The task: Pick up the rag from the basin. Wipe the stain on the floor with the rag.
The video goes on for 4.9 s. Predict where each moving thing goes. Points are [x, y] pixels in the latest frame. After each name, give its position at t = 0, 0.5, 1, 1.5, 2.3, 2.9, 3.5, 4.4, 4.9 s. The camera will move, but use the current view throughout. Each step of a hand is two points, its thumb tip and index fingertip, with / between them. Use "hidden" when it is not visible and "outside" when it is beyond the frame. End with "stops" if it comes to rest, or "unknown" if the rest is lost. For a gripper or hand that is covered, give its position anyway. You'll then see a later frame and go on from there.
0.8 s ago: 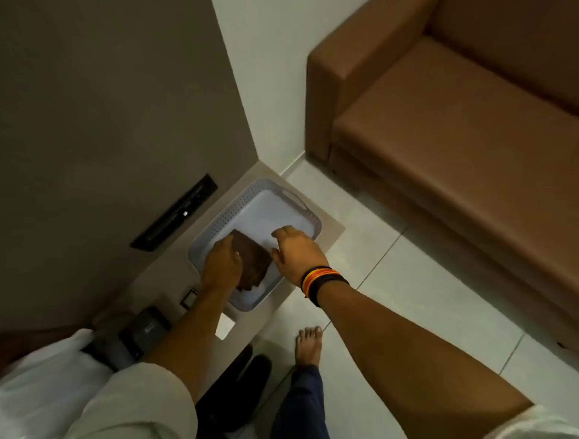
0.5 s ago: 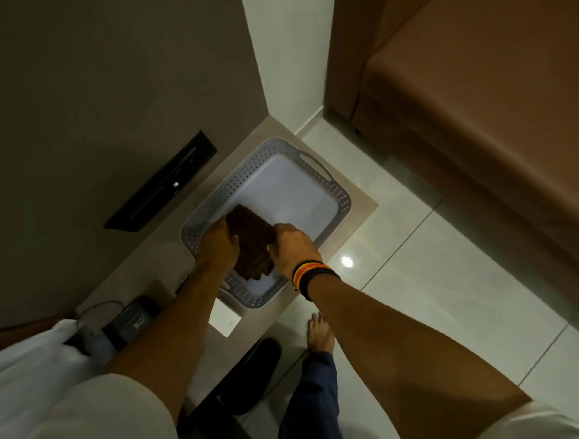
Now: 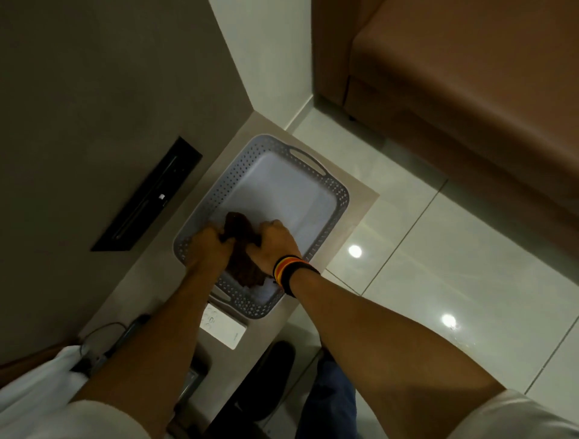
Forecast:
folded dark brown rag: [242, 250] [385, 279] outside outside [435, 402] [443, 398] [467, 402] [446, 330] [479, 336]
left hand: [233, 238]/[223, 238] [333, 230]/[347, 227] outside/[539, 435] [425, 435]/[421, 420] [394, 366]/[415, 313] [396, 366]/[417, 314] [401, 369]/[415, 310] [398, 361]/[414, 308] [395, 359]/[414, 308]
right hand: [253, 244]/[261, 240] [401, 241]/[399, 247] outside outside [421, 380]/[441, 391] [425, 384]/[444, 382] [451, 384]/[471, 387] [424, 322]/[444, 316] [461, 321]/[482, 321]

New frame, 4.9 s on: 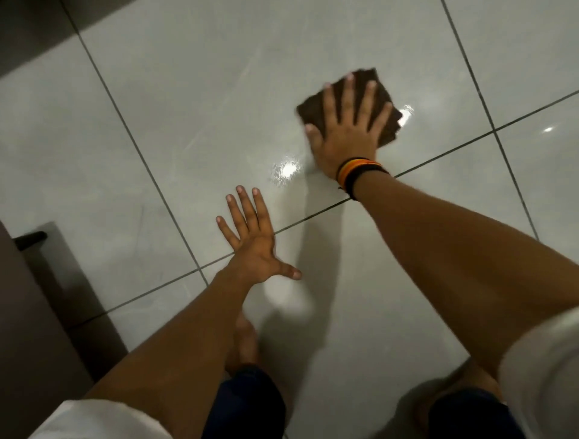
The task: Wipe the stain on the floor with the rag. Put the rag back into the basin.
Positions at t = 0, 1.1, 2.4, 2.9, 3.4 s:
folded dark brown rag: [350, 111] [329, 164] [387, 103] [362, 320] hidden
left hand: [310, 280]/[256, 194] [317, 271]/[260, 183] [312, 280]/[258, 193] [367, 336]/[336, 282] unknown
right hand: [311, 127]/[330, 90] [292, 193]/[309, 149] [354, 117]/[368, 87] [406, 251]/[361, 275] unknown

